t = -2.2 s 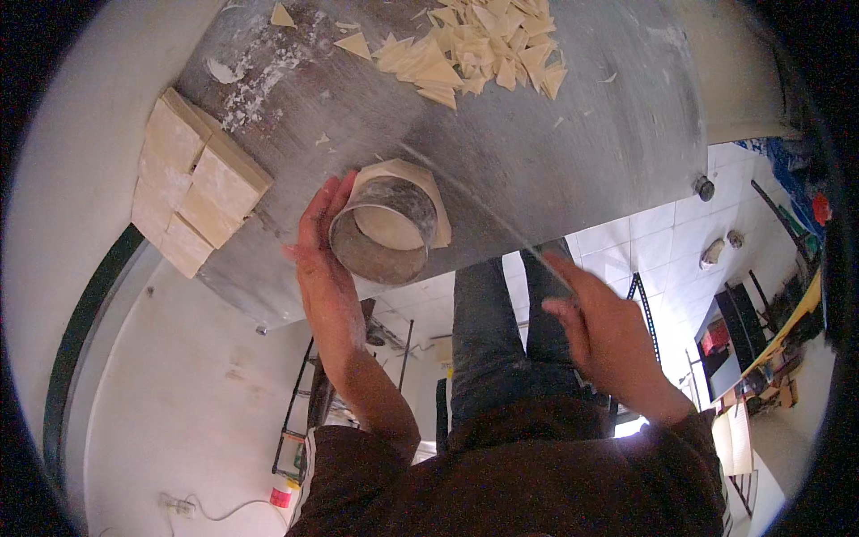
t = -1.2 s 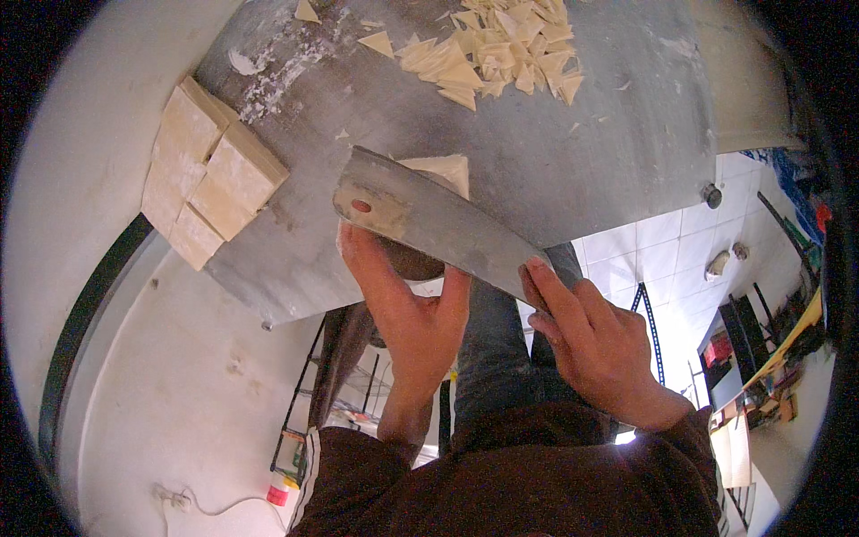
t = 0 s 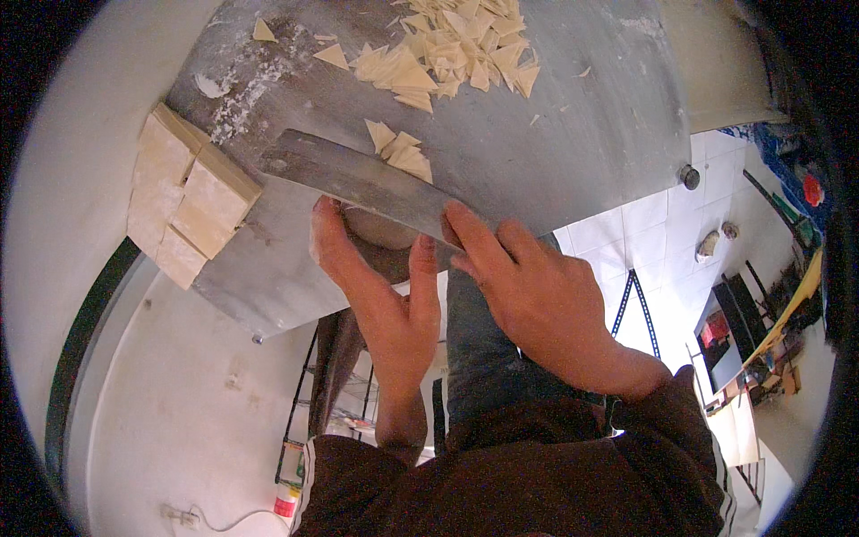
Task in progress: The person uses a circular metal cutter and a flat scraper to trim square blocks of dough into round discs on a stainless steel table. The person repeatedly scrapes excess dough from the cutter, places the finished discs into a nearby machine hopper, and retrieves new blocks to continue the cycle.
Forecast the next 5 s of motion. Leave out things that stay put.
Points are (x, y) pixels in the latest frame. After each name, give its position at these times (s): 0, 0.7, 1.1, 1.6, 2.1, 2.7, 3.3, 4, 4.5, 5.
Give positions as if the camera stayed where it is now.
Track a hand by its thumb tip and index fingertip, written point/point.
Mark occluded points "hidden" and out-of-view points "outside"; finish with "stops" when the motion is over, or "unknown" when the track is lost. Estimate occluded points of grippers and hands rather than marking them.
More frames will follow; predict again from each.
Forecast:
steel cleaver: (365, 184) (412, 195) (419, 183) (461, 208) (413, 223) (402, 209) (368, 178) (399, 183) (364, 210) (344, 193)
round metal ring cutter: (381, 239) (380, 235) (383, 226) (378, 231) (376, 259) (374, 251) (369, 239) (364, 239) (361, 252) (360, 245)
rounded stack of dough sheets: (384, 224) (381, 223) (382, 220) (389, 211) (386, 183) (376, 232) (371, 225) (371, 222) (364, 235) (362, 231)
left hand: (425, 242)/(327, 205) (422, 234)/(330, 198) (423, 230)/(328, 194) (278, 279)/(324, 192) (415, 254)/(314, 218) (415, 244)/(319, 213) (415, 232)/(316, 195) (295, 270)/(306, 234) (403, 249)/(303, 220) (403, 240)/(308, 211)
right hand: (489, 282)/(477, 224) (502, 279)/(499, 233) (517, 259)/(515, 217) (526, 317)/(529, 270) (527, 301)/(514, 243) (504, 284)/(494, 227) (471, 263)/(467, 212) (494, 284)/(488, 230) (477, 292)/(465, 231) (462, 273)/(455, 216)

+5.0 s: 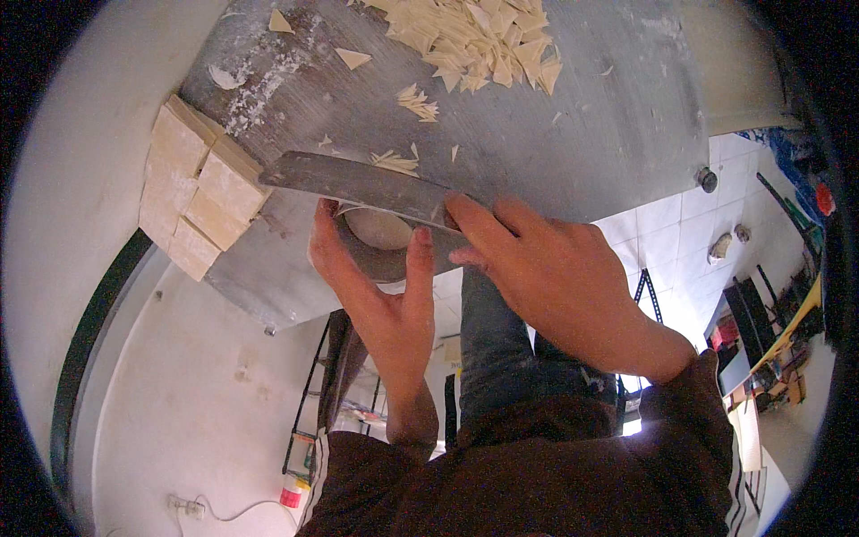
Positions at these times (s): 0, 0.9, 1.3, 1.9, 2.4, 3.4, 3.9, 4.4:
steel cleaver: (362, 187) (396, 165) (379, 212) (381, 191) (421, 186) (375, 209) (432, 197) (382, 208)
round metal ring cutter: (377, 239) (376, 231) (370, 257) (373, 242) (374, 234) (362, 254) (366, 242) (357, 254)
rounded stack of dough sheets: (380, 226) (384, 217) (393, 180) (377, 228) (380, 222) (369, 239) (374, 227) (363, 242)
left hand: (421, 235)/(325, 204) (370, 238)/(293, 213) (409, 251)/(323, 218) (408, 241)/(323, 200) (322, 247)/(320, 205) (404, 253)/(314, 219) (335, 249)/(307, 214) (324, 279)/(309, 254)
right hand: (480, 270)/(474, 212) (490, 276)/(493, 210) (476, 301)/(471, 237) (458, 288)/(461, 225) (488, 300)/(495, 246) (460, 298)/(461, 242) (502, 313)/(506, 259) (478, 313)/(476, 250)

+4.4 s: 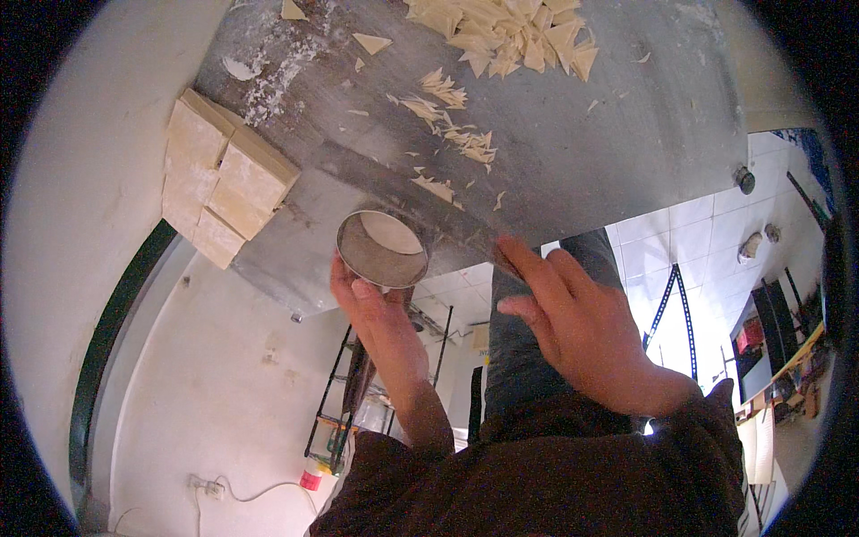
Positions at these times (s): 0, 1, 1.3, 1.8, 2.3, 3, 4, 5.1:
steel cleaver: (409, 199) (454, 201) (437, 234) (437, 229) (442, 226) (423, 205) (431, 239) (467, 204)
round metal ring cutter: (384, 244) (410, 245) (412, 267) (411, 265) (412, 262) (410, 250) (405, 281) (414, 245)
rounded stack of dough sheets: (391, 232) (414, 236) (440, 200) (439, 194) (416, 245) (415, 239) (438, 204) (423, 231)
left hand: (350, 270)/(335, 244) (454, 261)/(343, 222) (456, 267)/(357, 230) (450, 260)/(364, 221) (452, 258)/(361, 217) (451, 250)/(362, 212) (441, 266)/(356, 230) (426, 249)/(345, 204)
right hand: (508, 310)/(508, 244) (542, 317)/(546, 248) (528, 331)/(525, 269) (523, 331)/(527, 269) (525, 323)/(532, 266) (504, 299)/(514, 247) (521, 328)/(518, 269) (544, 328)/(552, 270)

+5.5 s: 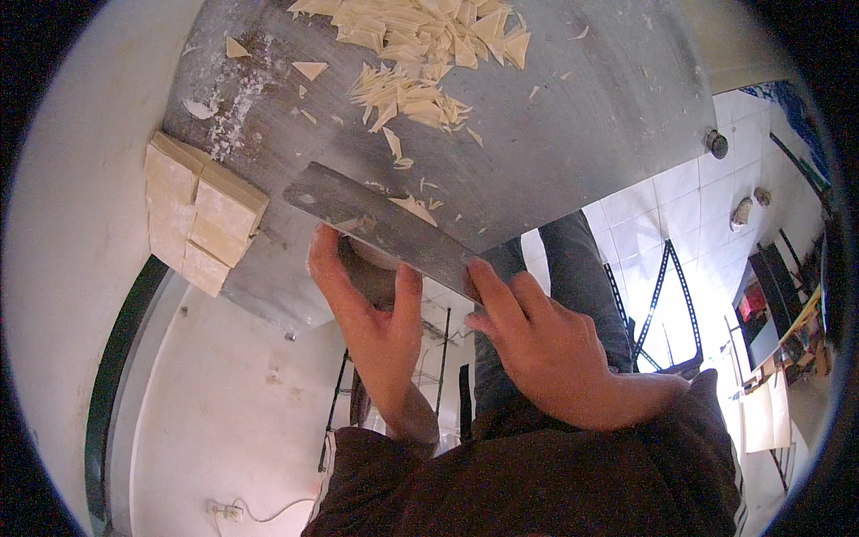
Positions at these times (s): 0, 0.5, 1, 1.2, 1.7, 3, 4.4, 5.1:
steel cleaver: (383, 226) (365, 195) (413, 214) (353, 184) (364, 246) (350, 226) (354, 232) (368, 222)
round metal ring cutter: (372, 268) (374, 262) (371, 257) (362, 259) (359, 287) (355, 273) (352, 280) (351, 272)
rounded stack of dough sheets: (378, 252) (377, 249) (376, 249) (370, 242) (375, 210) (362, 259) (382, 207) (356, 255)
left hand: (405, 263)/(332, 223) (407, 254)/(334, 217) (318, 274)/(319, 233) (329, 289)/(323, 264) (391, 266)/(313, 252) (386, 260)/(312, 244) (377, 262)/(309, 245) (375, 255)/(309, 236)
right hand: (473, 331)/(478, 268) (457, 299)/(462, 243) (488, 313)/(488, 262) (460, 280)/(455, 227) (483, 317)/(464, 255) (454, 294)/(448, 240) (454, 308)/(448, 252) (453, 297)/(452, 246)

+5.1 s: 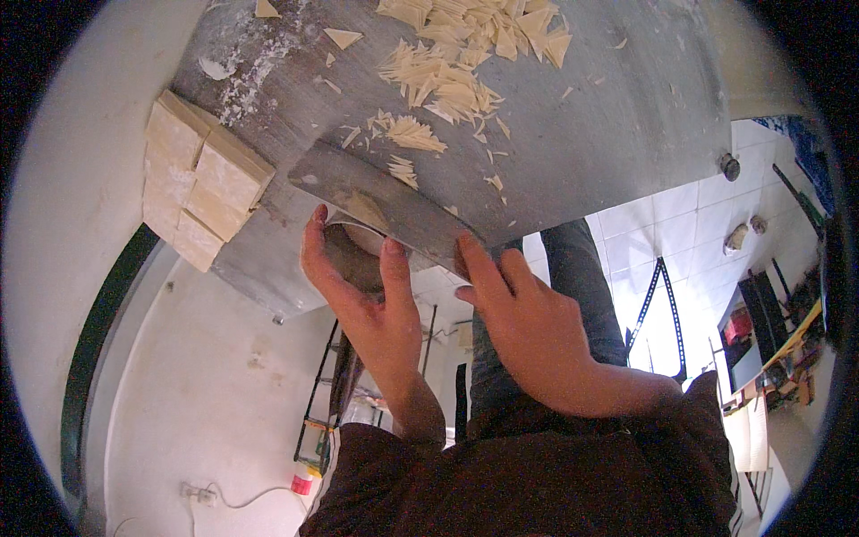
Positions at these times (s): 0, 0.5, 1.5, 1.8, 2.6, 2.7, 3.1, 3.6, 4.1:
steel cleaver: (380, 205) (413, 199) (360, 199) (368, 163) (367, 243) (372, 246) (345, 225) (363, 217) (398, 101)
round metal ring cutter: (358, 255) (366, 243) (358, 254) (364, 244) (360, 286) (362, 288) (358, 279) (357, 271) (364, 253)
rounded stack of dough sheets: (365, 238) (372, 234) (367, 239) (379, 226) (383, 209) (384, 208) (383, 215) (382, 223) (381, 231)
pile of dough trimmings: (467, 40) (467, 40) (467, 40) (467, 40) (467, 40) (467, 40) (467, 40) (467, 40) (489, 38)
left hand: (386, 240)/(317, 214) (347, 251)/(291, 230) (398, 241)/(318, 214) (345, 248)/(307, 216) (392, 268)/(309, 252) (399, 265)/(316, 247) (392, 264)/(317, 244) (391, 256)/(319, 235) (311, 269)/(314, 228)
right hand: (461, 291)/(465, 238) (497, 297)/(500, 244) (455, 285)/(461, 234) (468, 271)/(474, 220) (485, 321)/(471, 258) (483, 322)/(468, 264) (450, 301)/(439, 245) (451, 295)/(447, 239) (500, 165)/(516, 122)

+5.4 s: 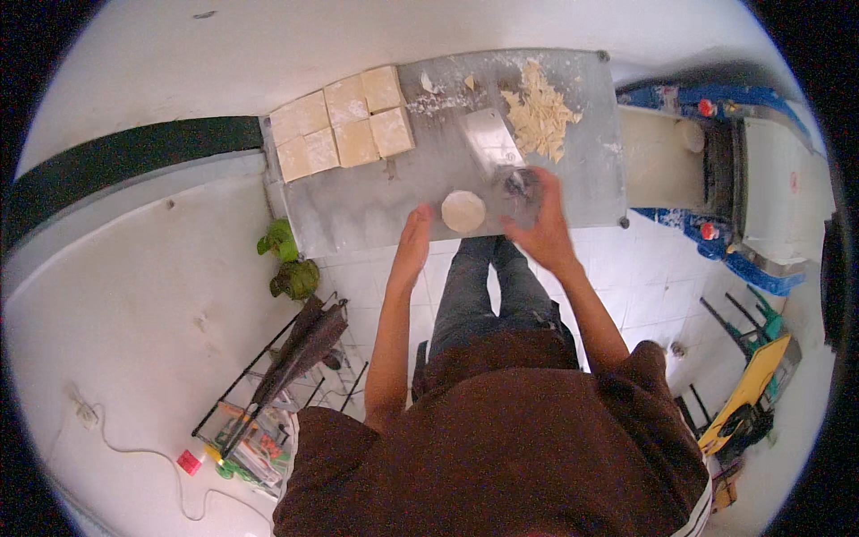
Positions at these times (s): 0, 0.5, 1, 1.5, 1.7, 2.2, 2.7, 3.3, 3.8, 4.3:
round metal ring cutter: (517, 196) (594, 175) stops
rounded stack of dough sheets: (463, 211) (463, 211) (464, 211) (471, 235) (484, 231) (478, 216) (541, 178) (512, 184) (432, 221) (414, 254)
left hand: (438, 215)/(431, 207) (405, 250)/(405, 250) (460, 226)/(468, 224) (474, 238)/(459, 224) (485, 231)/(463, 218) (448, 213)/(455, 214) (316, 227)/(321, 225) (434, 163)/(462, 173) (431, 199)/(454, 178) (397, 212)/(440, 202)
right hand: (509, 218)/(534, 170) (569, 183)/(596, 139) (485, 234)/(447, 191) (483, 223)/(473, 205) (499, 198)/(466, 205) (489, 168)/(471, 185) (546, 150)/(526, 145) (525, 141)/(516, 160) (455, 201)/(465, 172) (420, 281)/(402, 201)

